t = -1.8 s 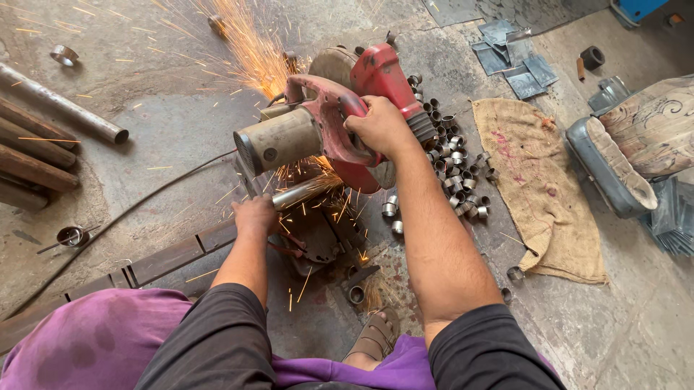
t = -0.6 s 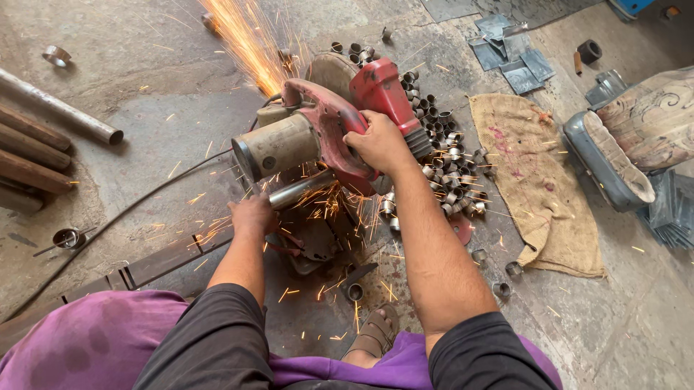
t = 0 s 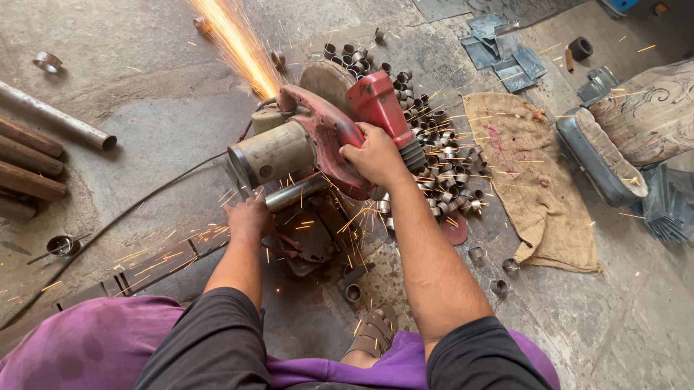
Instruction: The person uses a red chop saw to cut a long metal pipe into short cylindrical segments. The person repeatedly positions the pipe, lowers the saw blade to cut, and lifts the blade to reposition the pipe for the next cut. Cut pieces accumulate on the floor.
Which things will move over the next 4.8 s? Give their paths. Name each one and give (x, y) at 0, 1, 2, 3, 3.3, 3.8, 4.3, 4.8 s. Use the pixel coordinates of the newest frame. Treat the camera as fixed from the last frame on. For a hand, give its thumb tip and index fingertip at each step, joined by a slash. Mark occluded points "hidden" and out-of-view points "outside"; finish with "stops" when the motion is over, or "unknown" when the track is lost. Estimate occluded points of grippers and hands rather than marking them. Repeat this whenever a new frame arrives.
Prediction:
red chop saw: (327, 136) (329, 142) (334, 149) (307, 88) (310, 91) (316, 106) (319, 117) (320, 118)
left hand: (271, 218)/(261, 194) (265, 214)/(262, 203) (273, 219)/(269, 207) (275, 213)/(270, 199) stops
right hand: (343, 150)/(344, 133) (347, 164)/(349, 146) (354, 174)/(357, 155) (314, 55)/(322, 56) (321, 62)/(326, 61) (329, 88)/(329, 84) (332, 109)/(335, 107) (333, 112)/(335, 108)

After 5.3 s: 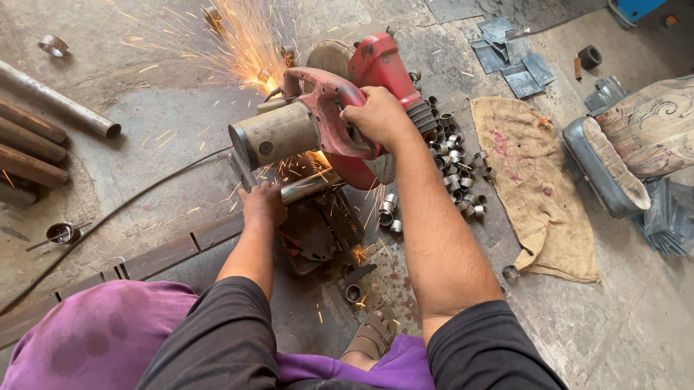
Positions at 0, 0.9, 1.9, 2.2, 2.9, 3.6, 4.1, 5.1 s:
red chop saw: (333, 121) (334, 124) (336, 130) (335, 132) (336, 140) (337, 144) (341, 146) (314, 80)
short shiny metal pipe: (307, 186) (305, 187) (305, 188) (305, 188) (304, 189) (303, 191) (305, 191) (296, 167)
left hand: (283, 208)/(277, 193) (277, 216)/(277, 201) (276, 203)/(275, 195) (279, 205)/(276, 197) (278, 205)/(277, 201) (278, 207)/(274, 202) (280, 207)/(276, 199) (283, 192)/(275, 181)
right hand: (345, 115)/(348, 110) (345, 123)/(348, 120) (350, 142)/(354, 132) (351, 149)/(354, 135) (353, 161)/(356, 144) (355, 167)/(359, 149) (358, 173)/(364, 154) (320, 46)/(331, 47)

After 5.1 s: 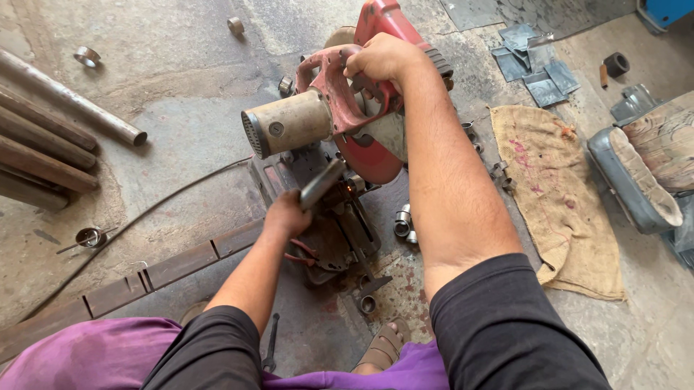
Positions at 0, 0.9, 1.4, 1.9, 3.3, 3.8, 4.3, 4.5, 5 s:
red chop saw: (343, 104) (351, 110) (353, 114) (354, 130) (355, 131) (355, 134) (357, 136) stops
short shiny metal pipe: (320, 185) (332, 197) (336, 197) (332, 199) stops
right hand: (350, 73)/(359, 73) (359, 88)/(361, 87) (361, 96)/(363, 92) (368, 123)/(369, 125) (366, 129)/(369, 125) (368, 134)/(370, 132) (368, 140)/(371, 137) (369, 142)/(372, 138) (370, 151)/(372, 144)

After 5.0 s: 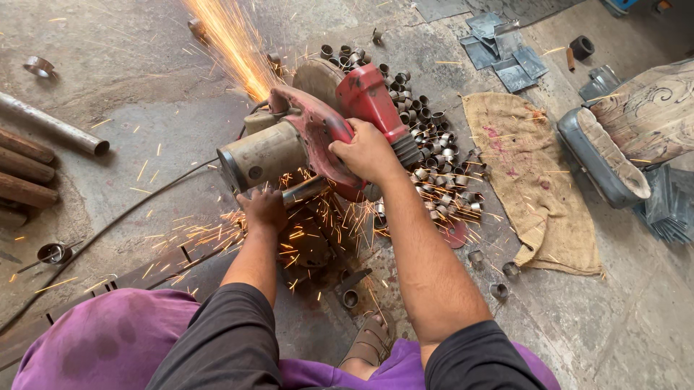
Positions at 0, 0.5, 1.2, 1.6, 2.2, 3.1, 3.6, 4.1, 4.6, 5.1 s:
red chop saw: (319, 136) (320, 140) (321, 147) (321, 148) (324, 150) (304, 96) (300, 88) (304, 88) (305, 96) (296, 99)
short shiny metal pipe: (303, 191) (302, 192) (299, 194) (299, 194) (299, 196) (297, 192) (292, 172) (309, 185) (311, 184) (295, 187)
left hand: (277, 205)/(276, 198) (278, 204)/(277, 197) (276, 205)/(279, 200) (279, 204)/(279, 202) (283, 207)/(280, 201) (283, 218)/(272, 197) (289, 194)/(273, 183) (297, 207)/(287, 184) (297, 203)/(290, 186) (279, 257)/(282, 235)
right hand: (333, 147)/(336, 137) (335, 156)/(339, 140) (337, 168)/(340, 148) (338, 172)/(342, 153) (342, 177)/(346, 158) (307, 67)/(314, 68) (300, 53)/(314, 50) (307, 54)/(318, 52) (311, 70)/(316, 70) (300, 67)/(310, 65)

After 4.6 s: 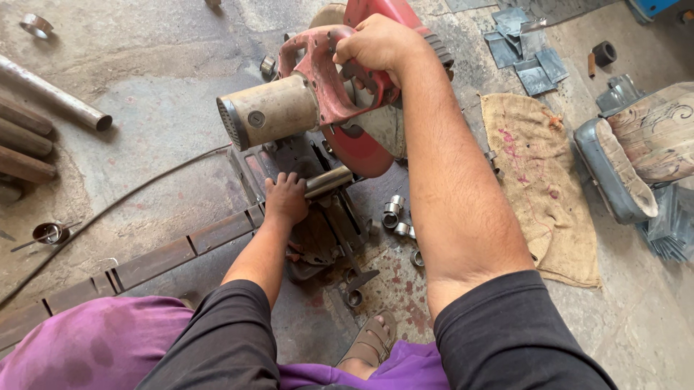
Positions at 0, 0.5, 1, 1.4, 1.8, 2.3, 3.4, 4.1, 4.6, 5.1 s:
red chop saw: (330, 89) (321, 91) (320, 95) (319, 93) (319, 97) (318, 96) (322, 109) (328, 115) stops
short shiny metal pipe: (324, 183) (307, 186) stops
red-handled pliers: (300, 256) (300, 256) (292, 259) (289, 251) (244, 229) (245, 225) (243, 223) (246, 222) stops
left hand: (308, 202)/(302, 185) (286, 257)/(290, 234) (287, 256)/(274, 246) (270, 253)/(261, 247) (227, 240)/(224, 227) (232, 235)/(228, 224) (252, 223)/(238, 211) (250, 224)/(238, 211) (242, 223)/(243, 209) (250, 221)/(242, 210)
right hand: (340, 61)/(343, 62) (328, 58)/(338, 56) (333, 65)/(337, 65) (330, 66)/(337, 63) (331, 68)/(336, 63) (335, 69)/(339, 66) (339, 97)/(341, 90) (342, 111)/(345, 106) stops

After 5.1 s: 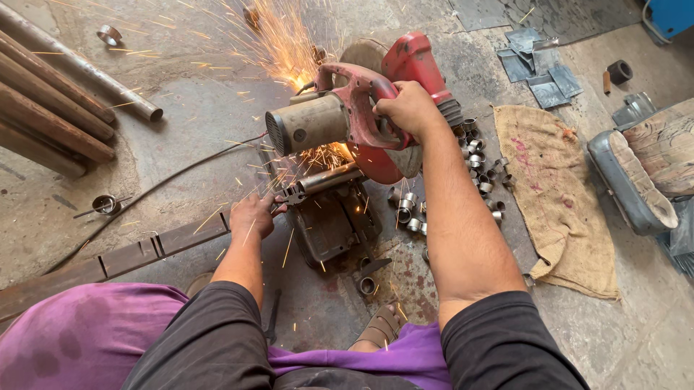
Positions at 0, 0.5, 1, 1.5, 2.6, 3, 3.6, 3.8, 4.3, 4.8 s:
red chop saw: (362, 112) (362, 114) (361, 118) (362, 122) (365, 128) (365, 131) (366, 134) (367, 134) (364, 133) (353, 91)
short shiny metal pipe: (330, 179) (329, 179) (328, 179) (329, 179) (330, 179) (329, 179) (329, 180) (329, 180) (326, 178) (318, 167)
right hand: (377, 111)/(380, 106) (377, 115)/(380, 110) (380, 123)/(383, 116) (380, 133)/(383, 122) (383, 149)/(383, 135) (383, 154)/(383, 139) (383, 157)/(384, 143) (384, 158)/(384, 143) (382, 156)/(383, 138) (360, 63)/(364, 63)

